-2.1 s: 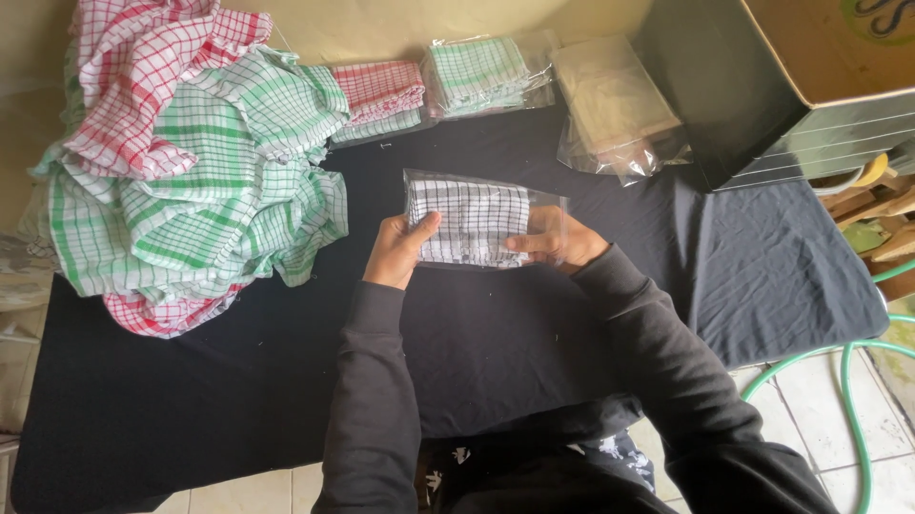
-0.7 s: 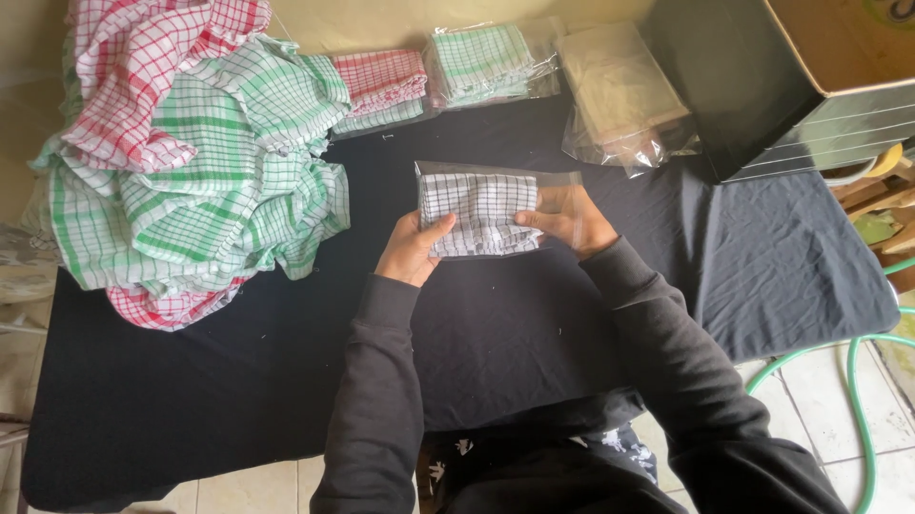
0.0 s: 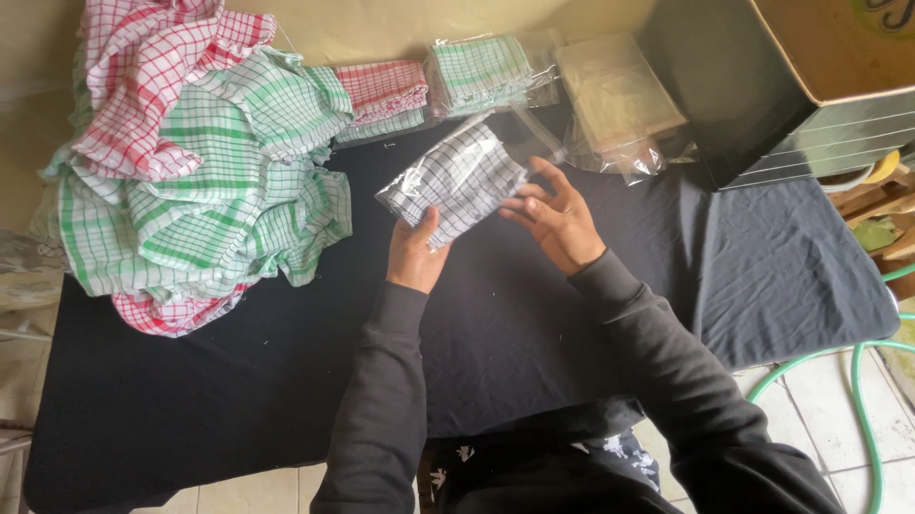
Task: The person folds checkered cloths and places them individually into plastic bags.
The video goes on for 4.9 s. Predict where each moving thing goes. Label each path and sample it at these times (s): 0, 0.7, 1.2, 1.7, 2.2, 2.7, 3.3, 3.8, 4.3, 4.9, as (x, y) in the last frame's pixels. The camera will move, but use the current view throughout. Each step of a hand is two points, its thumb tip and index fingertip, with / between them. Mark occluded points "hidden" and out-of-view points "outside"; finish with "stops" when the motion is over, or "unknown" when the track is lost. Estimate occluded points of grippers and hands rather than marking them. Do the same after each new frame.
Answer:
black-and-white checkered cloth in clear plastic bag: (457, 181) (487, 203) (472, 200) (464, 214) (460, 182) (496, 213) (496, 213) (498, 213) (504, 206) (492, 212)
left hand: (443, 198)/(438, 170) (471, 212)/(468, 190) (427, 201)/(435, 177) (404, 193)/(415, 172) (483, 210)/(483, 182) (493, 238)/(479, 207) (485, 228)/(474, 192) (457, 221)/(430, 192) (459, 216)/(437, 192) (472, 222)/(445, 150)
right hand: (525, 204)/(535, 159) (527, 184)/(522, 164) (516, 192)/(504, 185) (508, 197)/(501, 194) (539, 180)/(500, 173) (546, 207)/(566, 163) (493, 231)/(491, 190) (560, 210)/(578, 179) (564, 189)/(560, 147) (506, 186)/(483, 168)

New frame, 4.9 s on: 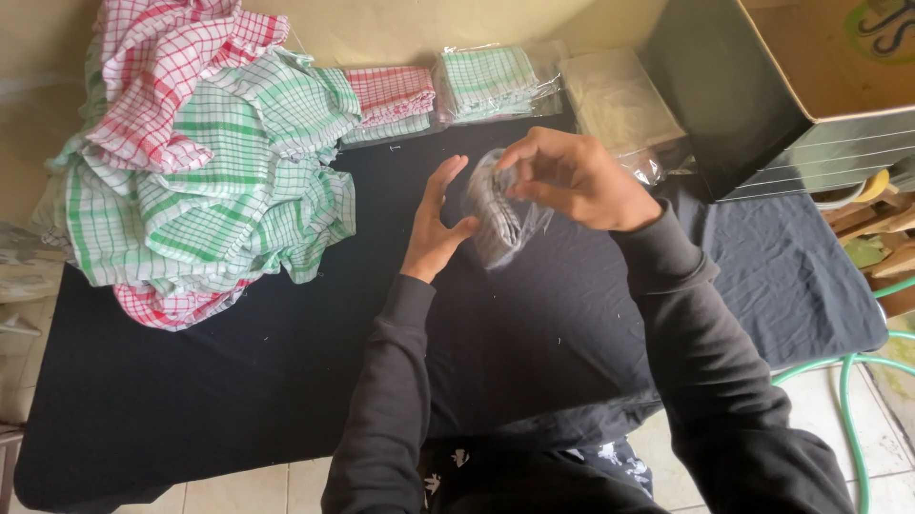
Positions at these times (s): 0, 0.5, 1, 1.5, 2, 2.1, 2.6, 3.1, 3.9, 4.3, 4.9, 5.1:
black-and-white checkered cloth in clear plastic bag: (503, 211) (508, 241) (486, 246) (486, 183) (474, 176) (471, 168) (403, 54) (391, 74) stops
red-and-white checkered cloth: (153, 90) (153, 90) (153, 90) (153, 90) (153, 90) (153, 90) (153, 90) (153, 90) (153, 90) (153, 90) (101, 9) (167, 9)
left hand: (479, 223)/(454, 153) (505, 254)/(489, 239) (462, 229)/(454, 190) (444, 192)/(448, 176) (419, 185)/(430, 168) (389, 182)/(417, 166) (394, 192)/(420, 182) (399, 192)/(419, 184) (397, 191)/(411, 181) (327, 148)/(331, 132) outside/(26, 40) outside
right hand: (515, 189)/(494, 170) (550, 182)/(538, 158) (528, 231)/(535, 196) (628, 164)/(539, 162) (510, 181)/(507, 182) (500, 160)/(497, 163) (428, 74)/(429, 79) (438, 69)/(465, 64) (531, 145)/(525, 129) (563, 189)/(555, 183) stops

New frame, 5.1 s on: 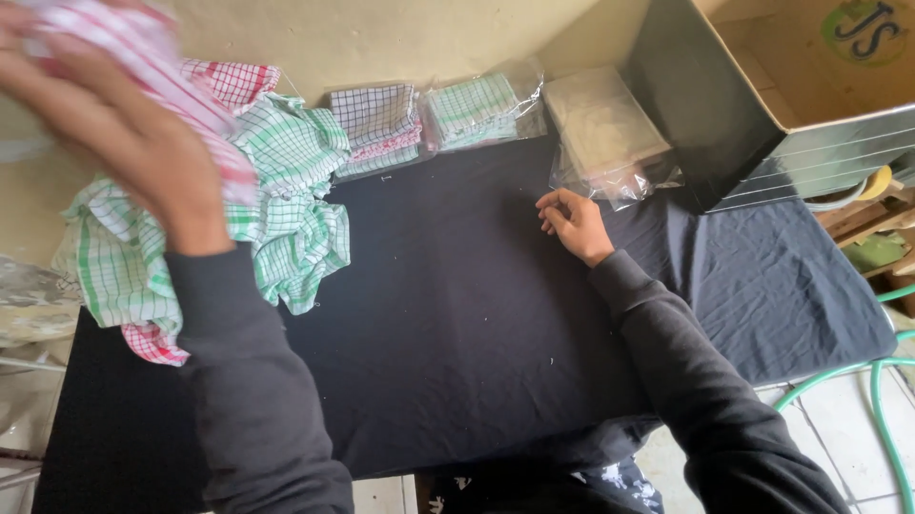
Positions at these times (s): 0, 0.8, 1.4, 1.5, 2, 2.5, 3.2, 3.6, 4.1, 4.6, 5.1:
red-and-white checkered cloth: (143, 79) (472, 291) (494, 276) (496, 272) (497, 259) (533, 272) (498, 202) (485, 249) (480, 308) (483, 293) (479, 299)
left hand: (54, 50)/(15, 11) (468, 234)/(474, 217) (511, 238)/(490, 207) (504, 225)/(497, 220) (440, 182)/(453, 190) (546, 271)/(527, 249) (330, 187)/(327, 184) (292, 233)/(300, 218) (337, 235)/(338, 226) (417, 242)/(412, 227) (362, 258)/(360, 250)
right hand: (551, 212)/(540, 210) (517, 225)/(514, 226) (532, 206)/(524, 197) (533, 212)/(532, 191) (564, 221)/(550, 181) (594, 200)/(602, 195) (662, 152)/(674, 158) (729, 184)/(713, 160) (610, 181)/(603, 169) (556, 176)/(556, 161) (586, 191)/(582, 152)

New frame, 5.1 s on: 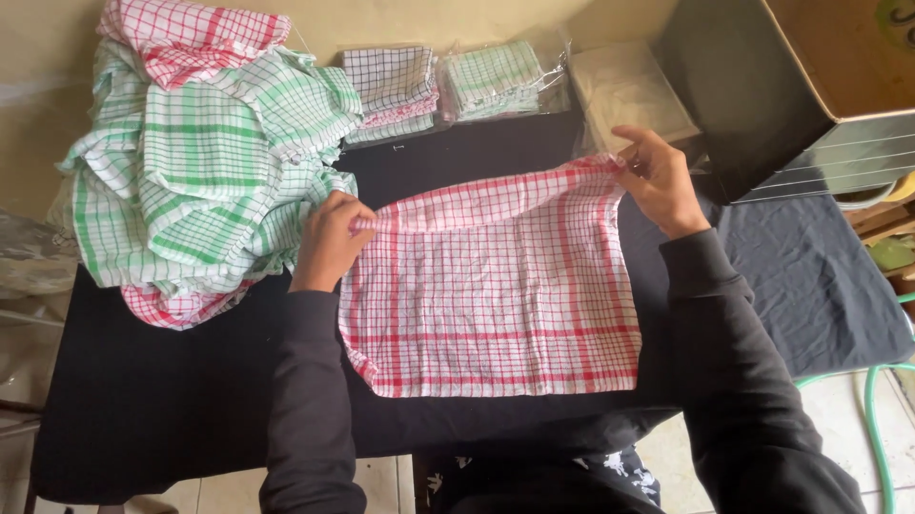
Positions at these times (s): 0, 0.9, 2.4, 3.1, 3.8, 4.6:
left hand: (372, 232)/(370, 224) (594, 238)/(594, 178) (406, 152)/(407, 146) (367, 203)/(352, 196) (358, 229)/(347, 226) (377, 229)/(376, 227)
right hand: (616, 174)/(615, 131) (600, 207)/(586, 218) (612, 161)/(605, 155) (593, 159)/(597, 158) (572, 189)/(565, 184) (592, 199)/(597, 174)

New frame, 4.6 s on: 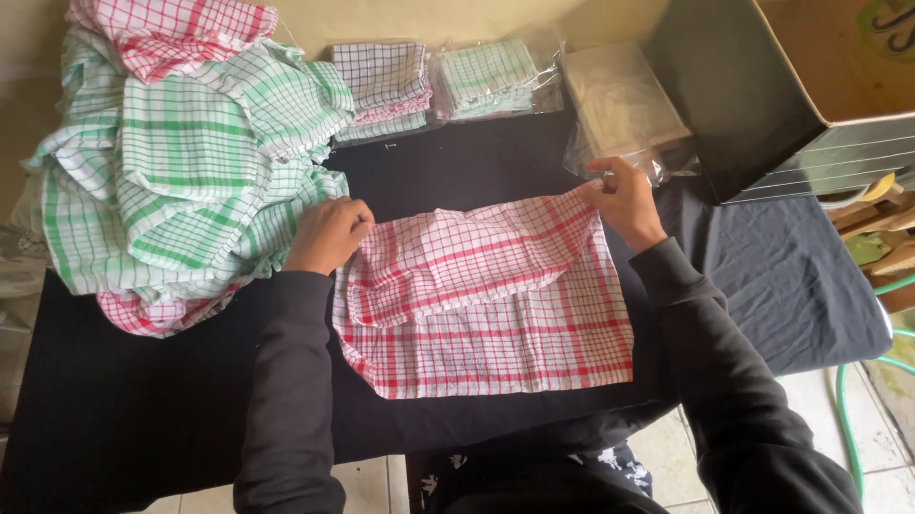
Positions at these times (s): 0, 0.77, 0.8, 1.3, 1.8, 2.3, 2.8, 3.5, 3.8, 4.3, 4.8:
left hand: (366, 225)/(366, 224) (343, 232)/(317, 209) (344, 232)/(316, 207) (340, 227)/(315, 209) (371, 248)/(359, 246) (359, 308)/(351, 301) (340, 237)/(318, 217) (335, 206)/(326, 185) (329, 202)/(333, 190) (330, 218)/(324, 195) (325, 251)/(328, 226)
right hand: (582, 195)/(586, 170) (596, 212)/(586, 182) (596, 211)/(586, 181) (588, 208)/(580, 194) (584, 232)/(569, 201) (592, 221)/(577, 202) (577, 223)/(571, 206) (585, 211)/(591, 187) (588, 194)/(586, 176) (584, 203)/(592, 176) (601, 233)/(597, 198)

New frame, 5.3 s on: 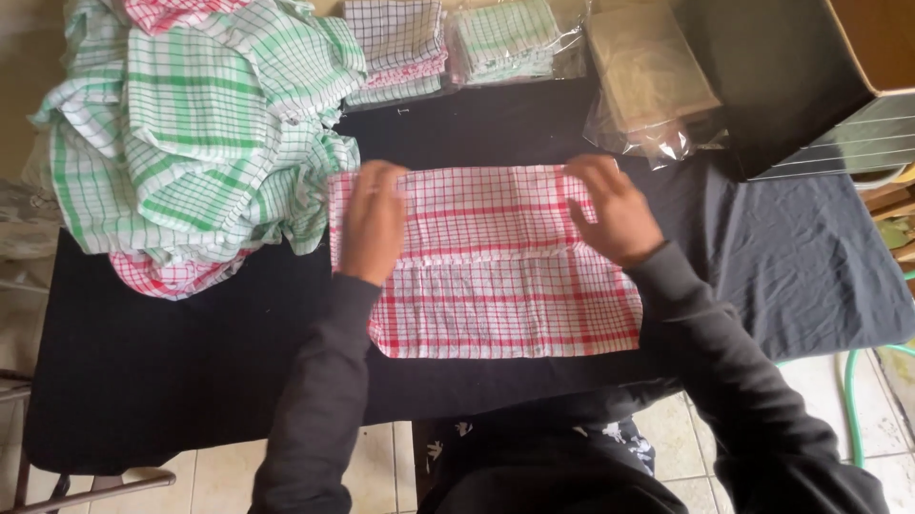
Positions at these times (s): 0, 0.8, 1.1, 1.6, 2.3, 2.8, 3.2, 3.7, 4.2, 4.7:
red-and-white checkered cloth: (489, 260) (493, 262) (487, 263) (500, 237) (494, 240) (494, 243) (496, 248) stops
left hand: (397, 191)/(405, 173) (409, 197)/(398, 161) (376, 201)/(363, 184) (362, 172)/(350, 167) (408, 340)/(394, 303) (359, 344)/(351, 343) (356, 282)/(352, 267) (349, 186)/(336, 163) (355, 185)/(347, 152) (359, 189)/(333, 150)
right hand: (568, 201)/(562, 172) (569, 184)/(571, 153) (576, 192)/(592, 172) (618, 139)/(626, 129) (626, 307)/(628, 275) (661, 308)/(648, 306) (656, 284)/(650, 274) (607, 170)/(616, 144) (613, 165)/(618, 135) (618, 166)/(619, 140)

